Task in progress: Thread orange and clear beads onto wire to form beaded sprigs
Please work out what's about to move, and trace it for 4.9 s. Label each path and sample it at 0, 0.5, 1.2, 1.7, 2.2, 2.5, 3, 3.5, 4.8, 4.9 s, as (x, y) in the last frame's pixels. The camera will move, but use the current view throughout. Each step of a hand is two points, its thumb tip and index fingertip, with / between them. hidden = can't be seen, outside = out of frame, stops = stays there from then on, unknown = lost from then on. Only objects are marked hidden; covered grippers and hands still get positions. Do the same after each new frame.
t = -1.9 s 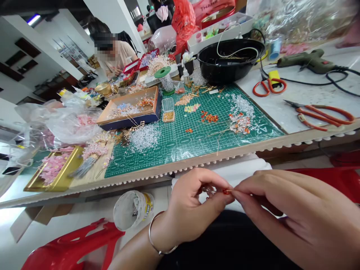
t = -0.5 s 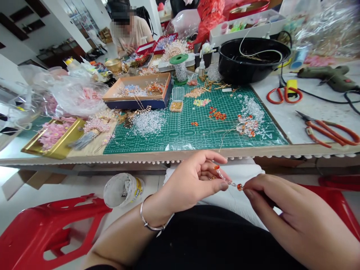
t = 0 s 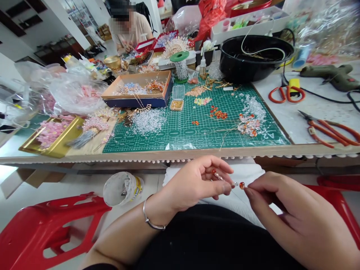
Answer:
wire sprig with orange and clear beads: (232, 182) (233, 186) (233, 189) (233, 190) (234, 192) (233, 194) (234, 192) (237, 198) (236, 194) (236, 194)
left hand: (246, 193)/(231, 175) (251, 194)/(241, 192) (245, 198)/(241, 197) (245, 204)/(242, 193) (241, 197)/(233, 185) (245, 200)/(233, 187) (243, 198)/(235, 192) (241, 203)/(235, 203) (244, 198)/(231, 192) (245, 198)/(231, 191)
right hand: (251, 191)/(252, 198) (254, 196)/(254, 203) (258, 199)/(253, 197) (252, 199)/(248, 203) (252, 201)/(249, 202) (256, 200)/(252, 204) (246, 187)/(248, 196) (241, 193)/(242, 199) (248, 189)/(239, 186) (247, 193)/(240, 187)

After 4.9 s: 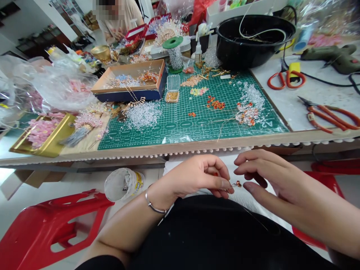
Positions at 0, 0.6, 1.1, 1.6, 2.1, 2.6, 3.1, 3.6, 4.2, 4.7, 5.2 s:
wire sprig with orange and clear beads: (234, 184) (232, 183) (234, 186) (234, 181) (235, 183) (237, 184) (235, 183) (231, 174) (226, 162) (228, 167) (228, 177)
left hand: (243, 188)/(229, 182) (241, 190)/(226, 182) (238, 190)/(228, 184) (238, 185)/(226, 180) (239, 187)/(226, 180) (239, 190)/(228, 182) (240, 189)/(228, 181) (237, 178)/(224, 172) (233, 162)/(221, 161) (235, 171)/(221, 167) (243, 186)/(227, 174)
right hand: (245, 183)/(237, 177) (245, 183)/(240, 184) (245, 179)/(243, 185) (253, 178)/(241, 179) (251, 179)/(244, 180) (248, 180)/(242, 182) (255, 175)/(248, 178) (256, 178)/(245, 173) (229, 186)/(228, 197) (246, 159)/(239, 161) (232, 171)/(234, 181)

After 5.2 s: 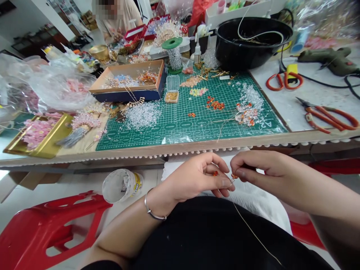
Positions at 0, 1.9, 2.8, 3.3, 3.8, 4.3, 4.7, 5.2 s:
wire sprig with orange and clear beads: (229, 177) (214, 152) (208, 142) (222, 147) (230, 191) (238, 191) (245, 201) (239, 181)
left hand: (245, 186)/(228, 174) (229, 160)/(210, 149) (219, 144)/(209, 136) (230, 155)/(218, 151) (237, 167)/(273, 164) (232, 180)/(232, 185) (243, 195)/(237, 197) (240, 177)/(234, 177)

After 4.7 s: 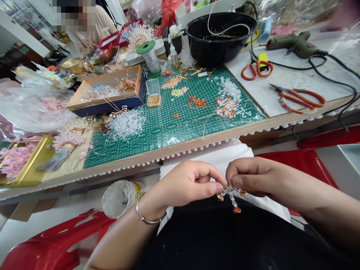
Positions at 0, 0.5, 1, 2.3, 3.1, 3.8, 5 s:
wire sprig with orange and clear beads: (231, 196) (223, 177) (230, 179) (242, 165) (232, 176) (220, 171) (226, 182)
left hand: (228, 190)/(225, 193) (221, 173)/(219, 173) (213, 182)/(224, 179) (194, 174)/(199, 166) (237, 190)/(226, 185) (226, 180)/(214, 177) (232, 191)/(228, 195)
right hand: (226, 183)/(232, 190) (225, 190)/(224, 175) (228, 183)/(231, 179) (237, 167)/(239, 175) (238, 177)/(236, 177) (239, 187)/(228, 191) (224, 174)/(226, 183)

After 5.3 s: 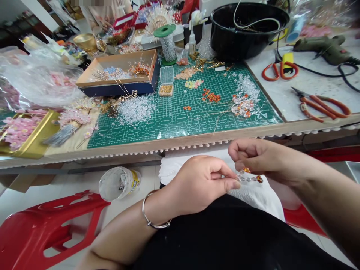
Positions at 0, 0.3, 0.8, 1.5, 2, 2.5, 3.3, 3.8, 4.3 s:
wire sprig with orange and clear beads: (246, 178) (236, 157) (237, 157) (241, 165) (230, 148) (236, 155) (241, 164) (241, 155) (245, 162)
left hand: (251, 188)/(237, 189) (244, 170)/(229, 170) (243, 169)/(229, 170) (250, 185)/(232, 174) (237, 158)/(224, 159) (238, 165)/(222, 166) (235, 174)/(228, 178) (238, 180)/(235, 185) (232, 183)/(240, 191)
right hand: (231, 163)/(238, 165) (239, 170)/(234, 167) (256, 176)/(236, 171) (237, 155)/(241, 157) (231, 163)/(228, 167) (233, 156)/(233, 167) (240, 166)/(239, 174) (240, 153)/(240, 165) (245, 163)/(237, 168)

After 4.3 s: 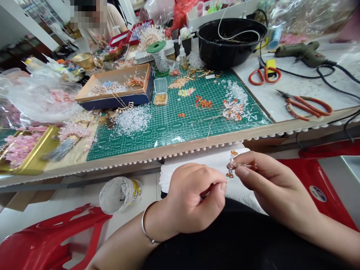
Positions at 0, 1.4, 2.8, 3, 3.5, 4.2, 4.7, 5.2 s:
wire sprig with orange and clear beads: (235, 165) (233, 179) (174, 125) (178, 129) (174, 127) (173, 126) (176, 125) (175, 129)
left hand: (224, 186)/(231, 193) (215, 175)/(213, 179) (142, 132)/(143, 130) (140, 131)/(143, 133) (128, 121)/(131, 124) (91, 79)/(89, 82) (82, 60)/(81, 64) (52, 42)/(51, 45)
right hand: (235, 166)/(230, 171) (235, 181)/(229, 186) (159, 119)/(161, 124) (150, 128)/(150, 128) (146, 125)/(148, 125) (140, 85)/(140, 86) (154, 97)/(154, 95) (151, 114)/(150, 108)

